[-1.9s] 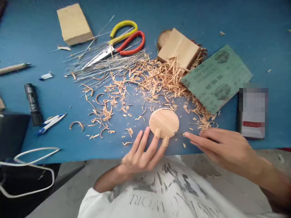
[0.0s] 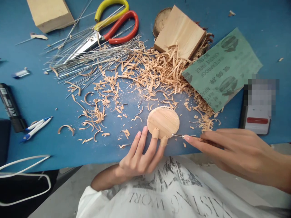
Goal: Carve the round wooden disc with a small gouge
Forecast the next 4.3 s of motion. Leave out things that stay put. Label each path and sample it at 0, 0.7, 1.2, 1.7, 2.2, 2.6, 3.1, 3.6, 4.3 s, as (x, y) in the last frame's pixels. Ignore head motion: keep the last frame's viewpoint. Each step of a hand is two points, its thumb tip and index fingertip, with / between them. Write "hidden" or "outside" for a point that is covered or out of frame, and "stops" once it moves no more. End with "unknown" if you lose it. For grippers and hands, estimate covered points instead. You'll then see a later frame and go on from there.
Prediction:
small carving gouge: (198, 139) (197, 141) (191, 145) (184, 143) (183, 139) (176, 137) (197, 141) (195, 142) (192, 144)
right hand: (210, 142)/(188, 141) (205, 147)/(186, 142) (193, 150)/(182, 143) (184, 143)/(171, 136) (183, 138)/(174, 136) (177, 137)/(170, 128) (195, 143)/(187, 141) unknown

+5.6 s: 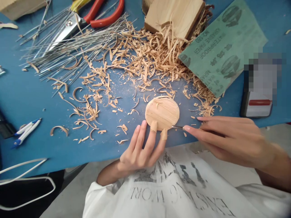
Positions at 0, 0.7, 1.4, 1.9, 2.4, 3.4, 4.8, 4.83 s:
right hand: (196, 131)/(187, 130) (205, 128)/(183, 128) (204, 127)/(186, 128) unknown

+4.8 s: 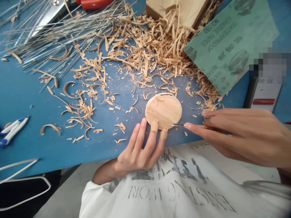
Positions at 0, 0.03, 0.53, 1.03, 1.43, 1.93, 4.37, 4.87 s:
small carving gouge: (201, 127) (200, 127) (199, 127) (195, 132) (185, 134) (197, 127) (198, 126) (195, 132)
right hand: (210, 129)/(188, 129) (210, 129)/(189, 129) (208, 133)/(187, 132) (198, 141)/(184, 134) (180, 136)/(173, 130) (194, 128)/(187, 128) (198, 134)/(192, 117) (199, 139)/(184, 133)

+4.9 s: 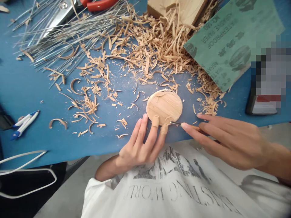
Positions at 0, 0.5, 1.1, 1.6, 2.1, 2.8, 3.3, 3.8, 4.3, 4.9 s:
round wooden disc: (165, 107) (163, 106) (164, 107) (163, 106) (165, 107) (170, 108) (174, 109) (176, 110) (176, 110) (163, 108)
small carving gouge: (195, 128) (188, 133) (193, 119) (201, 110) (198, 129) (206, 123) (210, 124) (208, 129) (208, 127) (208, 118)
left hand: (161, 138)/(166, 125) (160, 136)/(165, 125) (162, 138)/(165, 125) (159, 135)/(164, 125) (160, 137)/(165, 126) (165, 148)/(168, 133) (177, 127)/(168, 93) (157, 106)/(170, 84) (174, 120)/(178, 93) (165, 139)/(166, 125)
right hand: (200, 135)/(184, 129) (183, 135)/(174, 131) (189, 120)/(182, 113) (196, 113)/(191, 101) (196, 129)/(188, 128) (207, 126)/(196, 123) (207, 126)/(202, 125) (206, 129)/(200, 128) (206, 127)/(198, 127) (205, 120)/(197, 121)

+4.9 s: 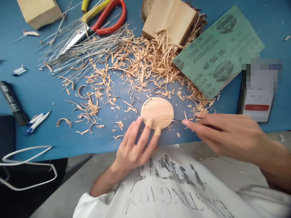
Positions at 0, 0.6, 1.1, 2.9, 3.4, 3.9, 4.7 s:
left hand: (159, 143)/(159, 128) (154, 141)/(161, 130) (155, 142)/(161, 129) (153, 141)/(161, 128) (155, 142)/(161, 129) stops
right hand: (195, 125)/(186, 126) (205, 124)/(184, 125) (205, 123)/(183, 126) unknown

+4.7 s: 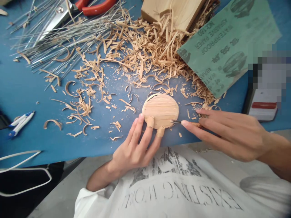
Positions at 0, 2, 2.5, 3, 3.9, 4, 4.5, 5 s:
small carving gouge: (196, 125) hidden hidden hidden (186, 129) (185, 130) (187, 130) (181, 131)

